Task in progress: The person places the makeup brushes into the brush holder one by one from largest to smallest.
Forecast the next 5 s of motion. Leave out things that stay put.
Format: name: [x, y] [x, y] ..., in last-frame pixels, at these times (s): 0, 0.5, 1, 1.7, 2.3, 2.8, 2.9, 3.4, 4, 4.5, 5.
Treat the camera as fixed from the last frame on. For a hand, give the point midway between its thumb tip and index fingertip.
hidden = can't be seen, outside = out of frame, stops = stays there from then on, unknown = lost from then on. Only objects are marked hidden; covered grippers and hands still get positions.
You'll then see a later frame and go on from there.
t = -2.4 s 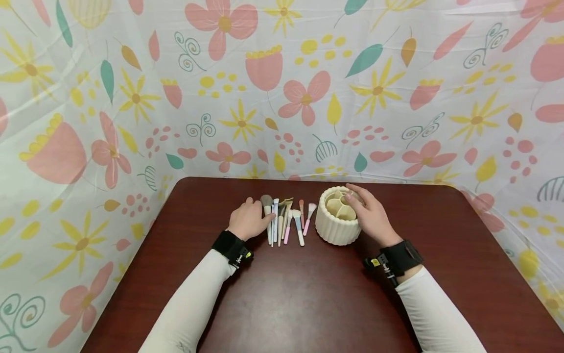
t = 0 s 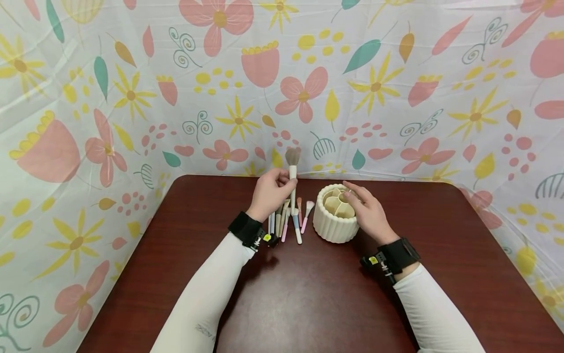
large white powder brush with gray bristles: [293, 178] [315, 169] [323, 176] [325, 184] [326, 192] [326, 200] stops
left hand: [302, 179] [324, 169] [332, 178] [335, 189] [333, 199] [329, 192] [323, 189] [288, 179] [278, 195] [273, 214] [273, 215]

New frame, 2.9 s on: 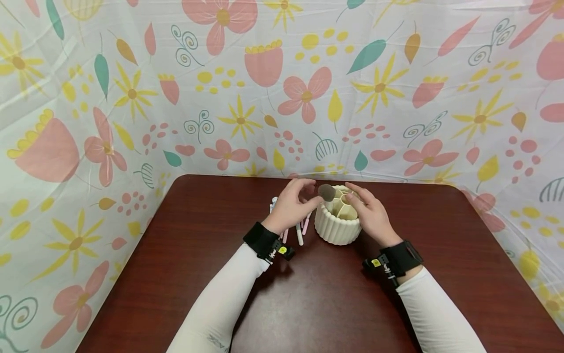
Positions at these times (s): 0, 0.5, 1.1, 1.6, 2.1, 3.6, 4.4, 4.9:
slim pale lavender makeup brush: [271, 208] [271, 208] [271, 208] [274, 224] [272, 226] [273, 214] [291, 193] [304, 190]
left hand: [326, 190] [290, 180] [279, 196] [274, 214] [274, 215] [279, 206] [295, 186] [307, 180]

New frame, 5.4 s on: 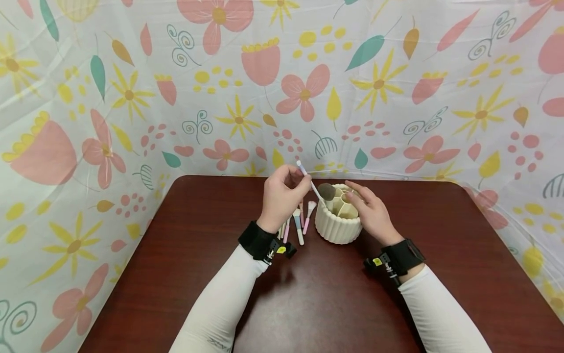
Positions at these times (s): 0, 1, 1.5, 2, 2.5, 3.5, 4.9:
slim pale lavender makeup brush: [312, 185] [325, 197] [337, 208] stops
left hand: [315, 179] [332, 195] [333, 196] [316, 187] [291, 191] [285, 209] [276, 213]

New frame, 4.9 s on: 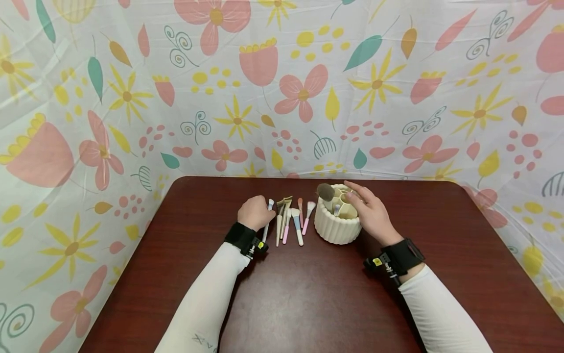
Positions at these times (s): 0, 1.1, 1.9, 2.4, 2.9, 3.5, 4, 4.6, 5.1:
light blue makeup brush with white bristles: [267, 221] [272, 204] [281, 195] [287, 190] [298, 186] [309, 187] [314, 189] [322, 195] [324, 198]
left hand: [276, 214] [279, 196] [288, 185] [293, 180] [303, 179] [313, 183] [319, 186] [328, 194] [331, 198]

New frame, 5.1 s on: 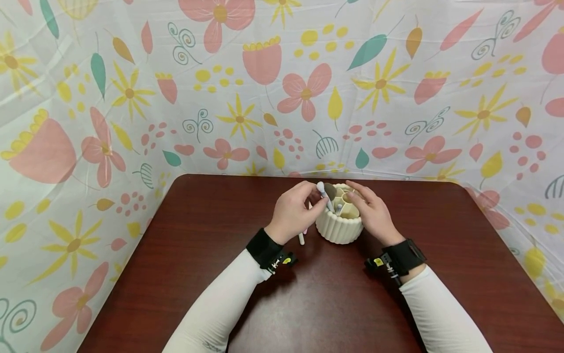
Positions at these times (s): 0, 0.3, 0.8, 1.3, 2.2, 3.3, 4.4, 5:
left hand: [333, 198] [334, 198] [334, 197] [337, 196] [343, 198] [309, 188] [292, 207] [292, 207]

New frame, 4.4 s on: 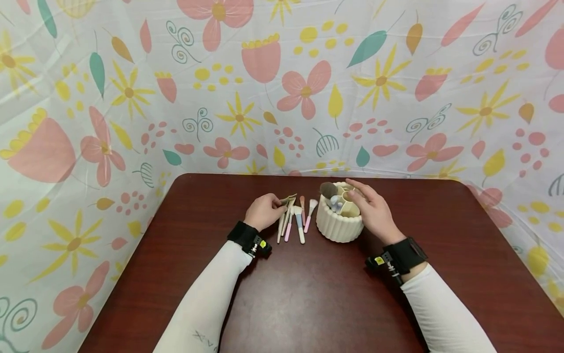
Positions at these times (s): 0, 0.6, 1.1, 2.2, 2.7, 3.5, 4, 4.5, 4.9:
right hand: [357, 185] [356, 186] [357, 186] [360, 194] [363, 197] [356, 185] stops

